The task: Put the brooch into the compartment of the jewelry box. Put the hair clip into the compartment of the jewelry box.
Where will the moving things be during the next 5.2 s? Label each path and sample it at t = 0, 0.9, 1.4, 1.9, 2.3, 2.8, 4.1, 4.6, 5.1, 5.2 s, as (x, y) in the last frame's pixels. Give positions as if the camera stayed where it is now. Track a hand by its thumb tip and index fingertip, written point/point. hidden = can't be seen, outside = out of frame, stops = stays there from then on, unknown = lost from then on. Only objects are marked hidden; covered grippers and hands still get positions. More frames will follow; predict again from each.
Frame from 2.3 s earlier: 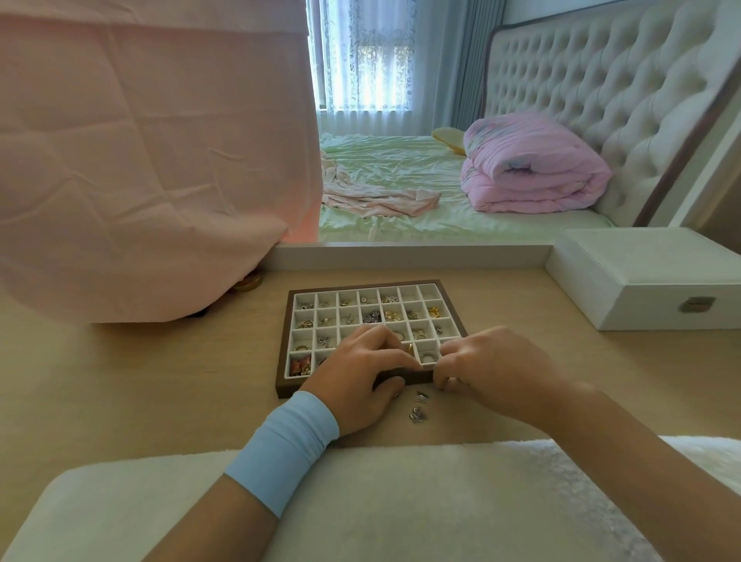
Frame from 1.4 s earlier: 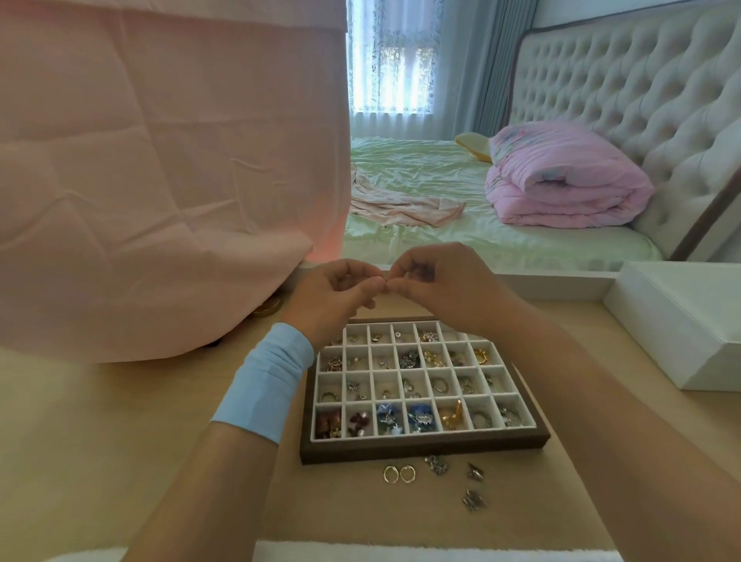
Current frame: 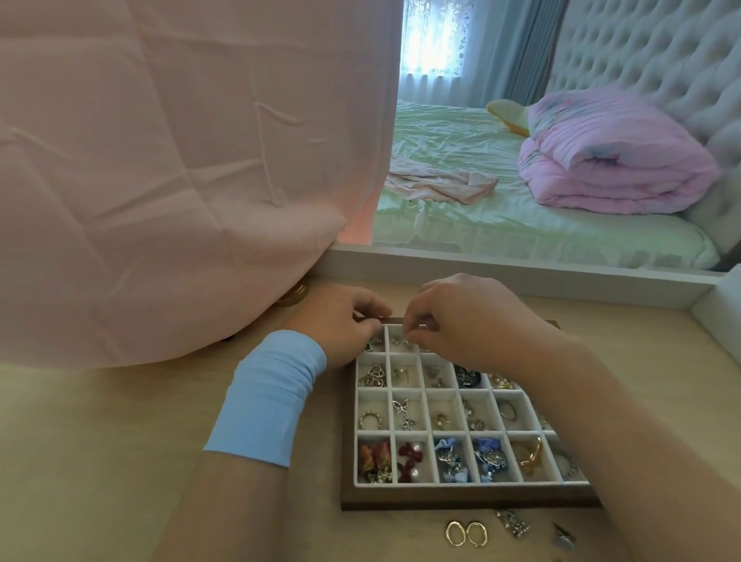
gold hoop earring: (477, 534) (477, 534) (475, 542) (471, 544) (483, 485) (527, 327) hidden (534, 359) stops
gold hoop earring: (455, 533) (455, 533) (455, 533) (455, 533) (455, 533) (455, 533) (455, 533) (454, 548) (466, 550) (463, 553)
left hand: (382, 323)/(395, 313) (438, 314)/(447, 317) outside/(473, 561) outside/(479, 549) (483, 493)/(490, 481) (503, 333)/(509, 328) (509, 396)/(510, 406) outside/(443, 546) outside/(459, 561) outside/(454, 560)
right hand: (403, 324)/(398, 331) (450, 366)/(443, 371) (480, 529)/(446, 520) (486, 543)/(476, 539) (495, 508)/(501, 514) (530, 325)/(530, 329) (520, 399)/(513, 404) (466, 532)/(434, 522) (446, 544)/(443, 509) (451, 540)/(451, 516)

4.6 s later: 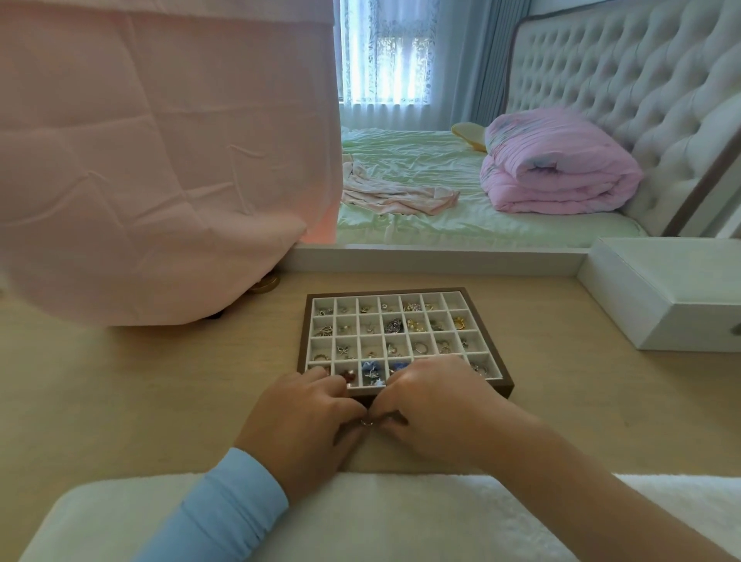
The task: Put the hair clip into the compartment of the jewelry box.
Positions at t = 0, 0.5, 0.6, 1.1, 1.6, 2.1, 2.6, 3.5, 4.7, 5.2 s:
gold hoop earring: (368, 422) (375, 421) (373, 423) (376, 383) (424, 283) (432, 298) stops
small silver clip earring: (447, 417) (447, 417) (447, 417) (447, 417) (447, 417) (447, 417) (447, 417) hidden (409, 360) (420, 254)
left hand: (368, 423)/(363, 424) (374, 423)/(371, 430) (373, 425)/(369, 429) (386, 389)/(389, 379) (425, 287)/(425, 294) (415, 296)/(419, 280) (413, 294)/(418, 281) (437, 413)/(433, 412) (407, 367)/(407, 360) (432, 259)/(420, 254)
right hand: (371, 404)/(357, 410) (358, 413)/(365, 404) (362, 411)/(371, 409) (376, 381)/(376, 389) (427, 280)/(423, 282) (430, 293)/(427, 297) (428, 299)/(428, 296) (448, 409)/(427, 414) (411, 360)/(412, 362) (414, 260)/(421, 263)

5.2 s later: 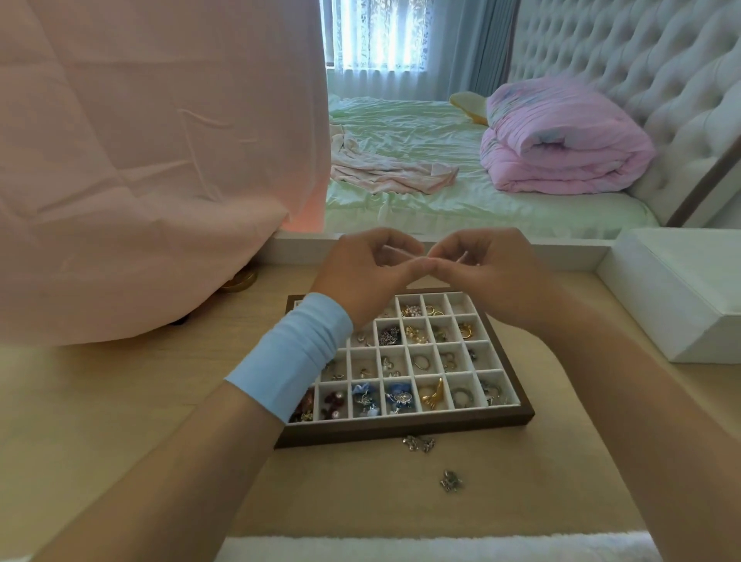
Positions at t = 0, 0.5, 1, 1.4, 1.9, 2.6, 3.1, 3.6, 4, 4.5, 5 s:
small silver clip earring: (426, 257) (463, 277) (457, 299) stops
small silver ornament: (449, 480) (449, 480) (449, 480) (449, 480) (449, 480) (449, 480) (425, 398) (411, 391) (408, 386) (416, 249) (429, 240)
left hand: (439, 261)/(424, 254) (437, 271)/(444, 262) (432, 295)/(442, 277) (434, 292)/(443, 273) (430, 359)/(435, 359) (392, 415)/(404, 395) (416, 409)/(421, 390) (400, 394)/(404, 387) (400, 383)/(411, 392) (415, 250)/(418, 252) (423, 239)/(428, 238)
right hand: (418, 261)/(425, 265) (465, 271)/(468, 277) (450, 291)/(449, 295) (465, 277)/(457, 282) (443, 396)/(437, 393) (439, 446)/(434, 440) (430, 385)/(424, 408) (425, 392)/(408, 399) (411, 401)/(413, 380) (420, 253)/(415, 238) (434, 238)/(432, 243)

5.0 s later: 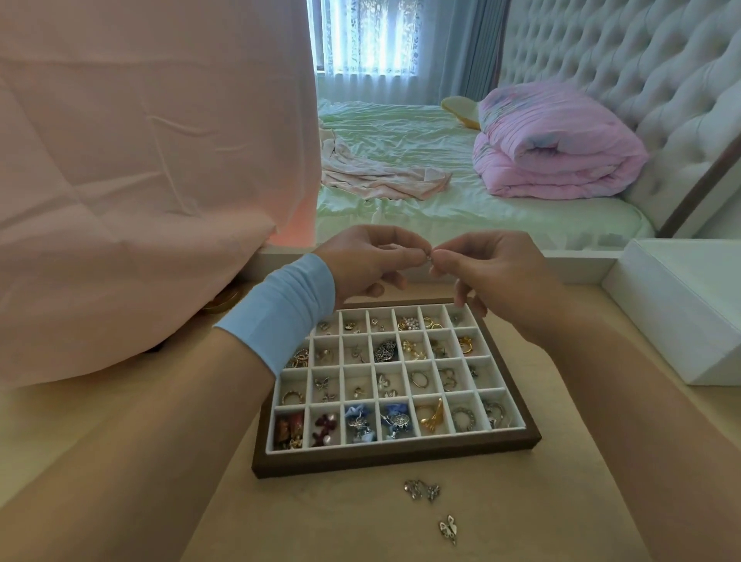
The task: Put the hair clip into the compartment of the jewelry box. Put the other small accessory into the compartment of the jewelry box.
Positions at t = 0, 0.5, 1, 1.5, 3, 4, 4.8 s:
small silver ornament: (430, 257) (461, 291) (465, 314) hidden (466, 326) stops
silver rhinestone ornament: (431, 492) (431, 492) (431, 492) (431, 492) (431, 492) (418, 444) (482, 376)
left hand: (423, 256)/(428, 255) (437, 279)/(449, 282) (437, 309)/(468, 315) (429, 309)/(452, 293) (420, 481)/(422, 476) (418, 460)/(419, 443) (459, 368)/(469, 347)
right hand: (435, 255)/(432, 260) (463, 285)/(465, 290) (463, 308)/(464, 313) (459, 312)/(457, 318) (441, 467)/(421, 465) (421, 441)/(395, 451) (490, 364)/(486, 371)

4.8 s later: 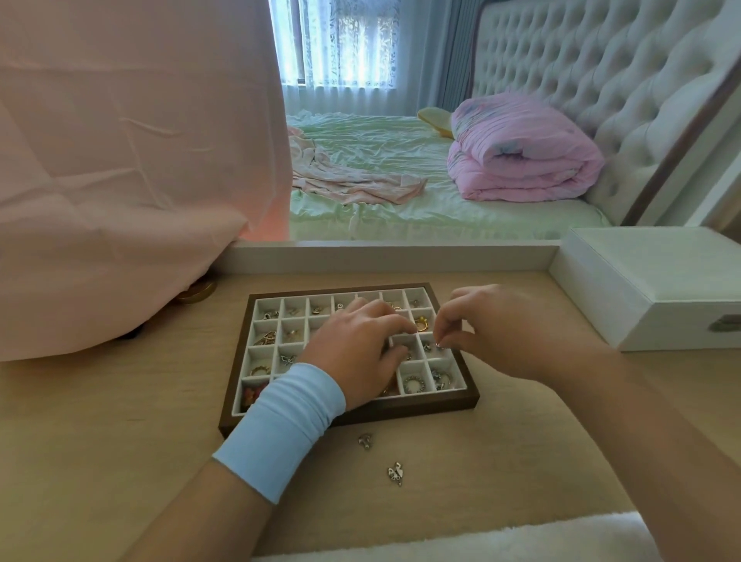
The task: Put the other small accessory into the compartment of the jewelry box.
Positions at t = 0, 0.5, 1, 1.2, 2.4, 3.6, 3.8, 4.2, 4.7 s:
small silver brooch: (396, 473) (396, 473) (396, 473) (392, 470) (344, 374) (344, 291) (357, 297) (372, 287) (382, 292)
left hand: (409, 339)/(419, 322) (408, 339)/(416, 324) (383, 436)/(391, 433) (374, 466)/(378, 456) (337, 388)/(345, 363) (330, 284)/(333, 277) (289, 273)/(304, 263) (283, 301)/(302, 284) (291, 305)/(295, 299)
right hand: (436, 334)/(433, 341) (424, 343)/(420, 346) (395, 428)/(392, 428) (389, 479)/(380, 459) (346, 379)/(341, 405) (339, 284)/(340, 294) (352, 286)/(350, 293) (370, 280)/(368, 286) (376, 289)/(375, 295)

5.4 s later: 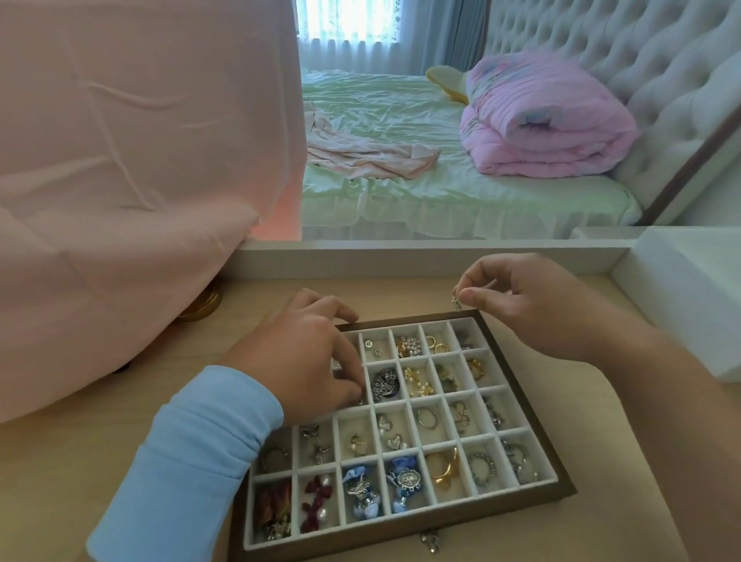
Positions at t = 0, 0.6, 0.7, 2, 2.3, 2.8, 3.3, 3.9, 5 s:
small silver brooch: (456, 300) (474, 299) (468, 301) (366, 355) (368, 368) (353, 381) (349, 396) hidden (342, 468)
silver rhinestone ornament: (431, 541) (431, 541) (431, 541) (431, 541) (431, 541) (431, 541) (431, 541) (431, 541) (397, 536)
left hand: (373, 386)/(371, 395) (371, 389)/(357, 402) (369, 391)/(361, 398) (365, 375)/(370, 379) (360, 369)/(361, 377) (311, 351)/(342, 312) (292, 329)/(330, 326) (424, 367)/(432, 371) outside/(411, 547)
right hand: (458, 292)/(456, 301) (472, 289)/(472, 299) (467, 291)/(467, 300) (367, 342)/(369, 350) (367, 347)/(371, 358) (344, 358)/(347, 366) (341, 368)/(350, 377) (420, 495)/(410, 492) (410, 534)/outside

